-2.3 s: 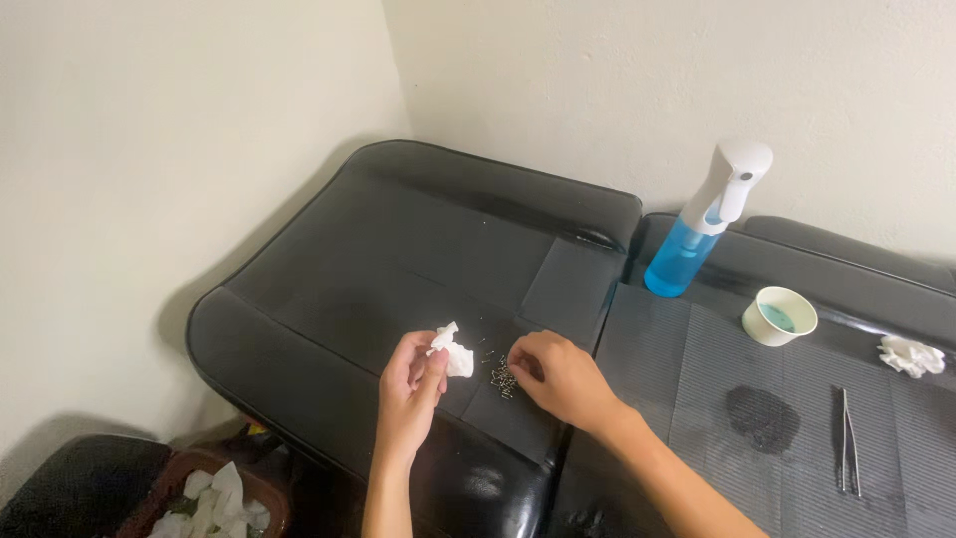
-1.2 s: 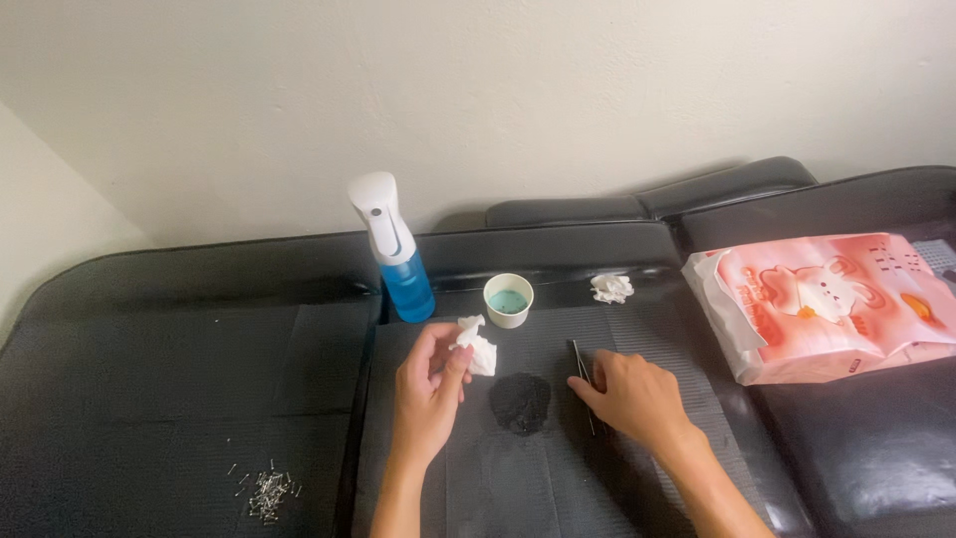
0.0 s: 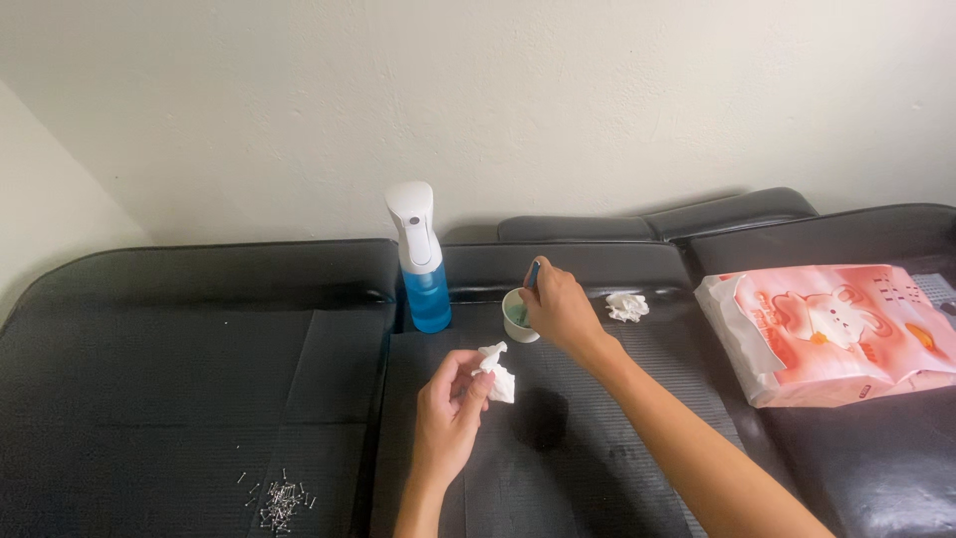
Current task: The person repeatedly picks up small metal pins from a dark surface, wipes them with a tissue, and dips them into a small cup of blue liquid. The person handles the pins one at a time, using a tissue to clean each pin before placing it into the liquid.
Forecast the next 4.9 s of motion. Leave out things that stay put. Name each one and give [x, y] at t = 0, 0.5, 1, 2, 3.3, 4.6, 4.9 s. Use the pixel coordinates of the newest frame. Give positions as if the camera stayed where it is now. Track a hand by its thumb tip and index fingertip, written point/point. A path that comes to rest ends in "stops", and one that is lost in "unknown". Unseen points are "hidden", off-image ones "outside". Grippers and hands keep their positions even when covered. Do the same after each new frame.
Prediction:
crumpled white tissue: [496, 374] [494, 373] [482, 367] [487, 369] [487, 369] [497, 376] [523, 392]
metal tweezers: [530, 287] [529, 288] [555, 330] [607, 426] [607, 426] hidden hidden
left hand: [490, 371]/[493, 369] [490, 372]/[491, 368] [476, 368]/[480, 360] [481, 369]/[483, 361] [482, 368]/[483, 363] [491, 374]/[493, 370] [518, 389]/[521, 380]
right hand: [531, 291]/[535, 295] [529, 290]/[532, 291] [556, 326]/[560, 328] [592, 364]/[590, 361] [586, 360]/[586, 376] [541, 407]/[548, 414] [548, 383]/[547, 393]

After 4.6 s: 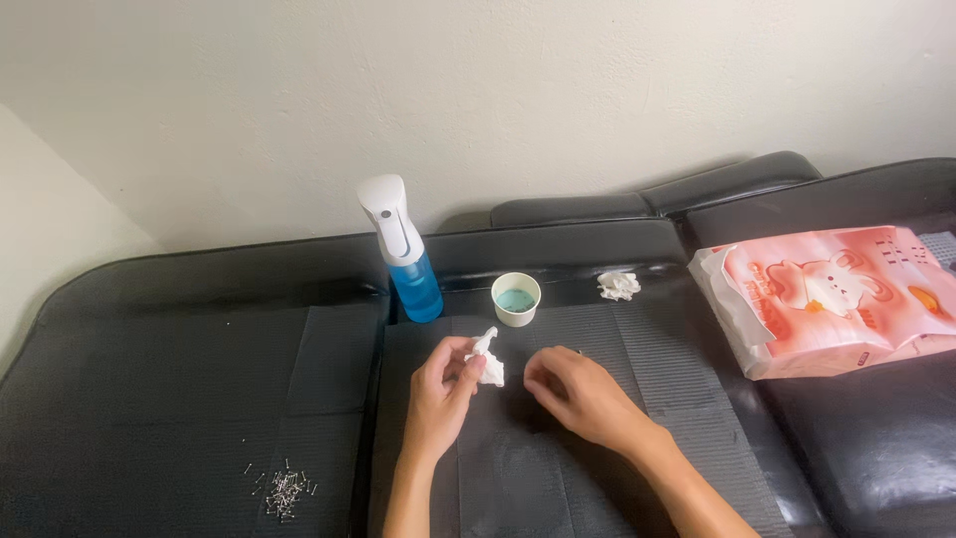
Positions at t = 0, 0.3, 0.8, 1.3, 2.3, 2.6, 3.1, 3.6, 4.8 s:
crumpled white tissue: [487, 359] [511, 372] [520, 372] [524, 372] [526, 382] [526, 384] [529, 384] [524, 371] [522, 375]
left hand: [480, 357]/[483, 353] [505, 370]/[509, 361] [523, 380]/[524, 373] [526, 382]/[522, 368] [524, 379]/[522, 374] [521, 379]/[524, 379] [528, 381]/[524, 379] [520, 374]/[516, 371] [520, 381]/[521, 372]
right hand: [532, 386]/[538, 393] [533, 362]/[533, 372] [526, 375]/[527, 380] [531, 366]/[529, 369] [530, 366]/[530, 376] [531, 372]/[528, 379] [537, 366]/[535, 373] [540, 363]/[541, 373] [538, 372]/[534, 381]

